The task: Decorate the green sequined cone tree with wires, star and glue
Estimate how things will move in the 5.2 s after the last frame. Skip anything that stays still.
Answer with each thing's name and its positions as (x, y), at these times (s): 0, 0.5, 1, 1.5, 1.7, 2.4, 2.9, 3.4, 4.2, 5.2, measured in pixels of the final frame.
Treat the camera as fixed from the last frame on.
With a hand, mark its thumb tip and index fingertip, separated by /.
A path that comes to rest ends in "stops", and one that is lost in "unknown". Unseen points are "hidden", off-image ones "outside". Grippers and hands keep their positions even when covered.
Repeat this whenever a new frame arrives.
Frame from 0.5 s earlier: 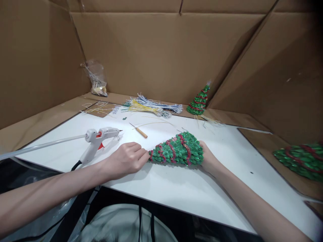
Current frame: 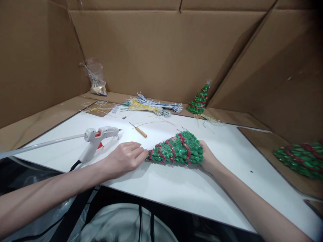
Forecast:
right hand: (182, 153)/(190, 156) (182, 152)/(190, 155) (182, 152)/(189, 155) (181, 149)/(184, 150) (181, 149)/(185, 151) (182, 150)/(186, 151) (185, 155)/(191, 156) stops

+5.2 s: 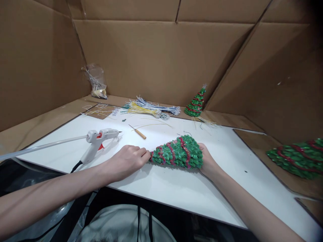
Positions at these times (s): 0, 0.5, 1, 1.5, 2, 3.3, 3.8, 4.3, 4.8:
left hand: (141, 156)/(145, 158) (143, 157)/(145, 158) (142, 156)/(143, 160) (142, 157)/(143, 160) (141, 157)/(142, 161) (144, 158)/(146, 158) (143, 156)/(143, 160) (146, 156)/(147, 156) (96, 167)/(103, 167)
right hand: (182, 153)/(187, 156) (181, 153)/(184, 153) (182, 153)/(184, 152) (181, 151)/(182, 150) (180, 152)/(181, 149) (182, 151)/(185, 152) (181, 151)/(180, 149) (182, 152)/(185, 154) (183, 152)/(185, 152)

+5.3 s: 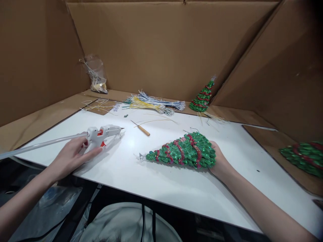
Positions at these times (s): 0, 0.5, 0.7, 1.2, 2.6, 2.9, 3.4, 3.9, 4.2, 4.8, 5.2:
white hot glue gun: (100, 135) (115, 138) (125, 140) (129, 140) (131, 138) (131, 138) (131, 138) (131, 138) (130, 138) (112, 137) (101, 137)
left hand: (100, 148)/(94, 146) (116, 151)/(117, 159) (122, 154)/(123, 158) (126, 153)/(125, 159) (130, 151)/(121, 159) (129, 152)/(120, 160) (129, 152)/(120, 160) (129, 152)/(123, 161) (126, 151)/(122, 160) unknown
right hand: (190, 151)/(197, 153) (192, 153)/(200, 153) (192, 153)/(199, 152) (190, 152)/(191, 145) (190, 151)/(195, 149) (191, 151)/(196, 150) (191, 151)/(198, 153) (192, 150)/(195, 148) (192, 151)/(195, 147) (190, 151)/(197, 151) (190, 155)/(201, 158)

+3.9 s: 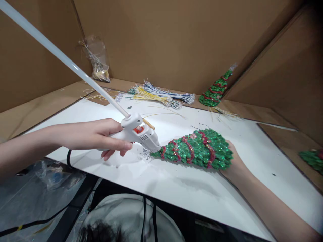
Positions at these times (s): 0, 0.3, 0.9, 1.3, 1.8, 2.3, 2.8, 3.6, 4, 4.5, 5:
white hot glue gun: (137, 133) (135, 133) (114, 131) (102, 129) (92, 128) stops
right hand: (202, 148)/(205, 146) (201, 149)/(205, 145) (200, 149)/(207, 150) (199, 153)/(212, 157) (203, 155)/(209, 158) (201, 156)/(205, 158) (202, 157)/(207, 159) (200, 154)/(204, 157) stops

